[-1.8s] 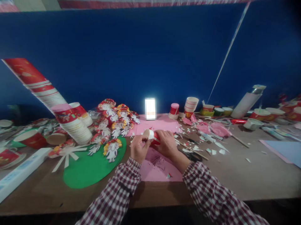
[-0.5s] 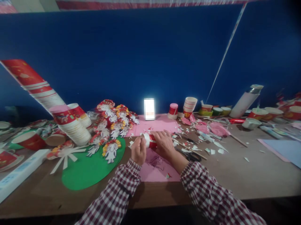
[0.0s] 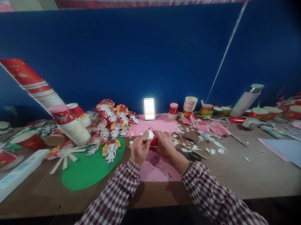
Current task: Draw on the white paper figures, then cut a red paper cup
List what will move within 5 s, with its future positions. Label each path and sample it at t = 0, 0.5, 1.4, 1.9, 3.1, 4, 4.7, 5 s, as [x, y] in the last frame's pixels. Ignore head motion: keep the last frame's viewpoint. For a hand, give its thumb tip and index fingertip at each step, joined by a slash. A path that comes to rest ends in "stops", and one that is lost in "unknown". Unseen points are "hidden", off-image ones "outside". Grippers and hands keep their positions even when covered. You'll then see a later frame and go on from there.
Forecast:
red and white paper cup: [150, 137] [153, 137] [151, 138] [153, 137] [151, 139] [152, 133] stops
left hand: [150, 140]/[148, 142] [144, 137]/[145, 135] [150, 140]/[149, 140] [137, 136]/[140, 130] [140, 136]/[143, 141] [137, 136]/[143, 135] [137, 134]/[141, 133] [143, 136]/[145, 138]
right hand: [150, 145]/[152, 132] [152, 143]/[155, 132] [150, 145]/[153, 133] [150, 146]/[154, 131] [149, 146]/[151, 135] [157, 131]/[156, 130] [162, 128]/[157, 131] [162, 128]/[157, 131]

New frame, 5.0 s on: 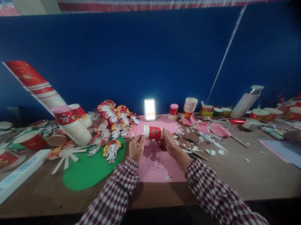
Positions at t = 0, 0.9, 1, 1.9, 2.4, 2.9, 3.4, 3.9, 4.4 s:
red and white paper cup: [153, 133] [152, 131] [153, 130] [144, 135] stops
left hand: [144, 136]/[145, 138] [152, 138]/[152, 136] [148, 136]/[152, 139] [144, 135]/[141, 131] [142, 134]/[142, 132] stops
right hand: [163, 128]/[158, 131] [156, 136]/[156, 126] [157, 134]/[158, 126] [163, 129]/[161, 126] [179, 136]/[178, 134] [187, 145]/[186, 145] [189, 152]/[189, 152] [195, 160]/[191, 157] [198, 162]/[192, 157]

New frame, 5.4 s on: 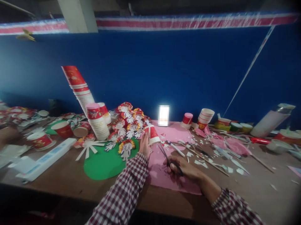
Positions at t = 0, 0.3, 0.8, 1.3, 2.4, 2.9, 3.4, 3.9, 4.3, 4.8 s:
red and white paper cup: [153, 135] [156, 136] [159, 138] [161, 139] [162, 140] [162, 140] [162, 140] [163, 141] stops
black-handled scissors: [168, 161] [170, 158] [171, 156] [172, 156] stops
left hand: [148, 131]/[149, 132] [152, 133]/[153, 135] [157, 135]/[156, 137] [158, 137]/[157, 139] [159, 137]/[158, 139] [159, 137]/[158, 138] [159, 137]/[158, 136] [160, 138]/[156, 132] stops
right hand: [170, 166]/[165, 164] [170, 162]/[166, 162] [171, 160]/[167, 160] [171, 159]/[166, 159] [172, 158]/[167, 158] [171, 157]/[168, 159] stops

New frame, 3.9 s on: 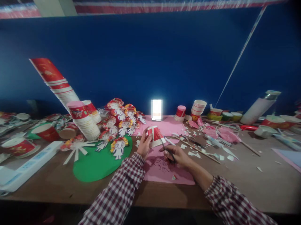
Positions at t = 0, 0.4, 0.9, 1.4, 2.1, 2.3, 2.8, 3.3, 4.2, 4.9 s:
left hand: [152, 134]/[149, 127] [152, 134]/[149, 127] [153, 135]/[150, 128] [154, 135]/[151, 128] [154, 135]/[151, 128] [153, 135]/[149, 128] [153, 136]/[150, 128] [154, 136]/[152, 128] stops
right hand: [163, 151]/[161, 153] [163, 151]/[162, 153] [163, 150]/[161, 152] [163, 149]/[163, 153] [163, 150]/[163, 150] [162, 152]/[164, 148] [164, 148]/[168, 147] [167, 145]/[169, 147] [166, 148]/[168, 146] [165, 150]/[167, 147]

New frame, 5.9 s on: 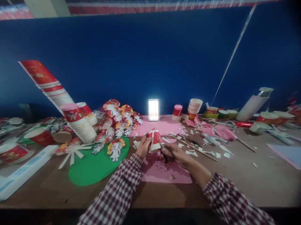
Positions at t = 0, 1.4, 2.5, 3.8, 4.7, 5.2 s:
red and white paper cup: [155, 140] [156, 140] [156, 139] [156, 140] [156, 140] [148, 136]
left hand: [152, 137]/[152, 133] [153, 136]/[152, 135] [152, 137]/[152, 134] [153, 137]/[152, 135] [153, 138]/[153, 135] [146, 133]/[143, 130]

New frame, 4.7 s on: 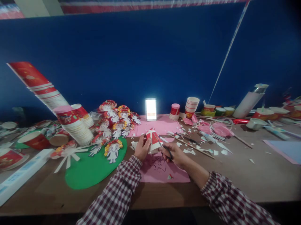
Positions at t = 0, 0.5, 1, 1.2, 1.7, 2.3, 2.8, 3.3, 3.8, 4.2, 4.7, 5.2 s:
red and white paper cup: [153, 140] [146, 136] [142, 135] [143, 135] [141, 133] [146, 134] [147, 134] [149, 134] stops
black-handled scissors: [164, 149] [161, 149] [159, 150] [160, 151] [159, 153] stops
left hand: [150, 138]/[150, 135] [143, 133]/[140, 130] [138, 131]/[143, 131] [138, 131]/[144, 131] [136, 131]/[143, 130] [142, 132]/[148, 131] [143, 132]/[147, 132] [143, 133]/[147, 131] [145, 134]/[147, 133] stops
right hand: [159, 149]/[161, 153] [159, 151]/[159, 153] [157, 154]/[157, 154] [156, 155]/[157, 155] [156, 159]/[156, 156] [156, 162]/[156, 156] [155, 161]/[156, 156] [156, 160]/[157, 156] [156, 159]/[157, 155] stops

